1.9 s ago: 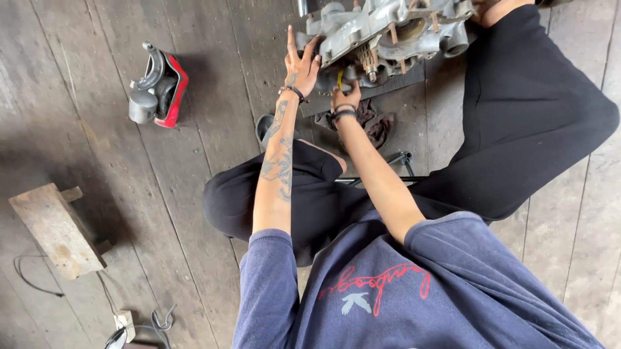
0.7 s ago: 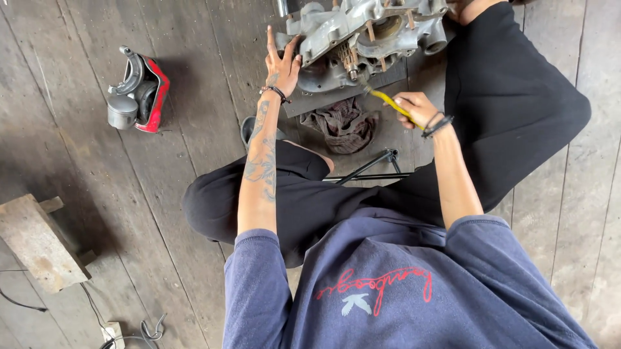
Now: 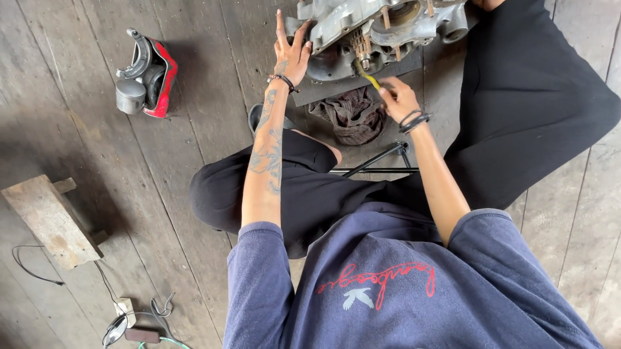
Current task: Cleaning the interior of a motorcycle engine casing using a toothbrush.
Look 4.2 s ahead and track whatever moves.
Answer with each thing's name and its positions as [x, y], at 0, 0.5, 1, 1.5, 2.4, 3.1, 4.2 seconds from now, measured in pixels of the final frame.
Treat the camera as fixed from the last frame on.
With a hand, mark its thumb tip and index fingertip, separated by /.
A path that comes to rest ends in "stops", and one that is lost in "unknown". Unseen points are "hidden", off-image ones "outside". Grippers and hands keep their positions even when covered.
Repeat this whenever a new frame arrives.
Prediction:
yellow toothbrush: [376, 84] [355, 79] [336, 88] [327, 89] [329, 91] [335, 88] [330, 69]
right hand: [381, 92]/[377, 81] [362, 86]/[357, 72] [346, 101]/[344, 88] [330, 95]/[335, 80] [332, 97]/[331, 87] [336, 90]/[335, 84] [334, 78]/[335, 66]

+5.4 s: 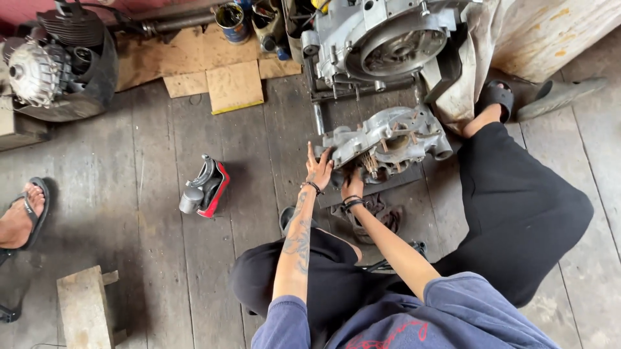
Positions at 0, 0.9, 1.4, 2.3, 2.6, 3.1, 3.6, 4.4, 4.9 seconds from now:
yellow toothbrush: hidden hidden [349, 180] [372, 181] [370, 176] [362, 180] [369, 176] [368, 181] [371, 176]
right hand: [347, 174]/[351, 168] [353, 172]/[356, 171] [349, 181]/[349, 182] [375, 187]/[371, 200] [373, 182]/[369, 192] [364, 187]/[362, 188] [372, 184]/[363, 189] [372, 173]/[370, 178] [376, 176]/[379, 183]

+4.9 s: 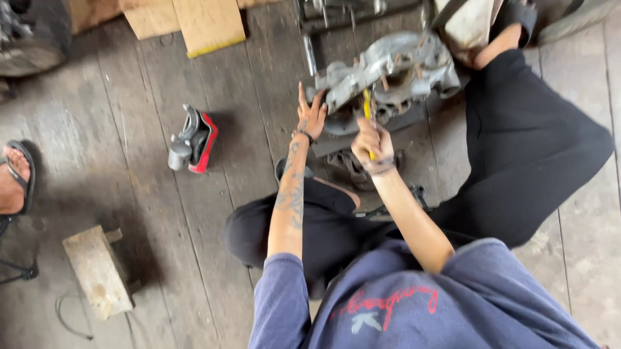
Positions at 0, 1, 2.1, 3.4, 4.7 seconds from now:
yellow toothbrush: [369, 121] [363, 148] [350, 120] [339, 121] [349, 145]
grey metal engine casing with rusty studs: [382, 80] [367, 86] [367, 86] [358, 80] [361, 77]
left hand: [326, 102]/[325, 88] [355, 136]/[350, 125] [352, 106]/[352, 98] [346, 114]/[342, 111] [349, 141]/[346, 130]
right hand: [375, 122]/[378, 129] [369, 147]/[362, 156] [372, 152]/[367, 143] [398, 79]/[416, 57] [404, 80]/[420, 57]

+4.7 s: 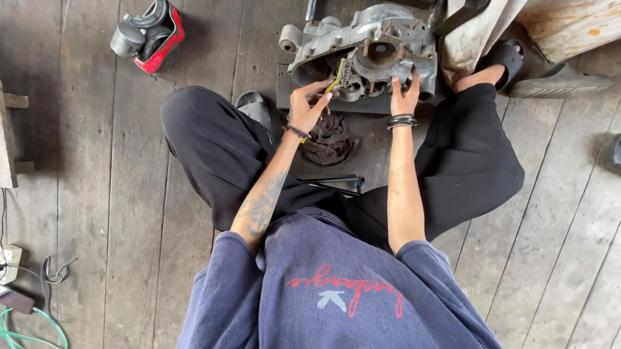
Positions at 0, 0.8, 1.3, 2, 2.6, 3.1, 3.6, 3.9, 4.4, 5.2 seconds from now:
yellow toothbrush: [325, 97] [369, 95] [354, 102] [351, 83] [352, 84] [357, 79] [360, 74] [360, 74] [358, 80] [355, 81]
grey metal engine casing with rusty studs: [360, 53] [363, 50] [375, 59] [370, 49] [370, 50] [372, 54] stops
left hand: [328, 93]/[330, 80] [351, 116]/[376, 57] [337, 55]/[328, 43] [333, 57]/[332, 41] [333, 57]/[333, 41] [334, 60]/[333, 42] [335, 60]/[335, 44] [335, 60]/[335, 44] [335, 55]/[334, 39] [336, 57]/[329, 43]
right hand: [395, 74]/[416, 62] [360, 103]/[357, 101] [357, 95]/[347, 94] [358, 73]/[348, 72] [359, 76]/[350, 74] [364, 70]/[356, 65] [366, 63]/[358, 61] [367, 64]/[359, 63] [364, 72]/[356, 72] [363, 71]/[354, 71]

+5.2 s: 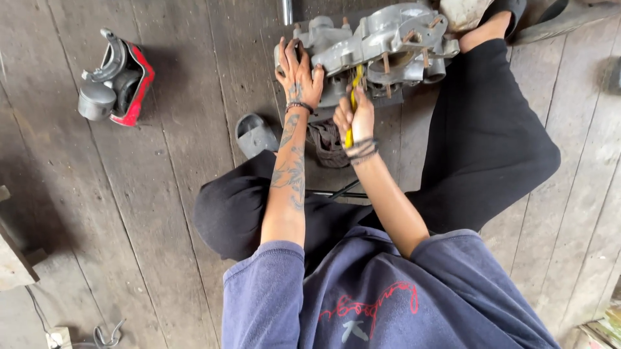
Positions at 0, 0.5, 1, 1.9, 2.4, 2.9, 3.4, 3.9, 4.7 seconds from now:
yellow toothbrush: [353, 102] [352, 101] [352, 106] [350, 117] [395, 148] [387, 154] stops
left hand: [319, 66]/[305, 47] [321, 68]/[307, 51] [319, 68]/[306, 53] [324, 71]/[309, 56] [313, 77]/[301, 59] [365, 102]/[360, 67] [366, 101]/[362, 63] [357, 101]/[351, 70] [349, 104]/[347, 68]
right hand: [359, 87]/[350, 90] [358, 88]/[351, 90] [358, 97]/[349, 98] [354, 108]/[345, 112] [400, 141]/[389, 141] [393, 147]/[380, 146] stops

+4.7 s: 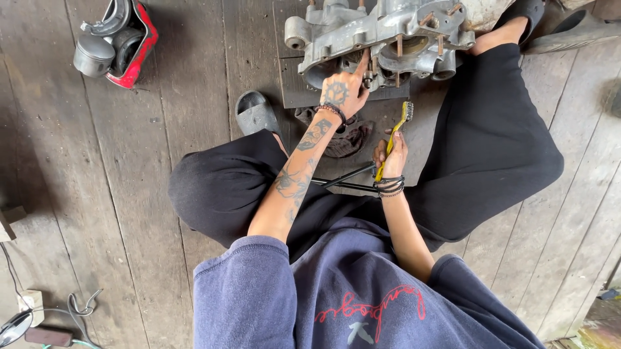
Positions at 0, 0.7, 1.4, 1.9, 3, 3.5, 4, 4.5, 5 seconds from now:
yellow toothbrush: [392, 140] [394, 140] [397, 143] [401, 141] [346, 90] [343, 89] [340, 89] stops
left hand: [361, 86]/[364, 46] [370, 101]/[359, 90] [364, 64]/[362, 73] [363, 71]/[356, 75] [350, 73]/[337, 58] [345, 71]/[345, 57] [344, 70]/[348, 56] [340, 68]/[344, 59] [344, 75]/[348, 65]
right hand: [398, 133]/[387, 131] [399, 132]/[389, 130] [402, 137]/[392, 134] [407, 132]/[397, 130] [356, 102]/[353, 88] [367, 59]/[365, 67] [365, 60]/[361, 74] [362, 61]/[359, 74] [361, 64]/[358, 74]

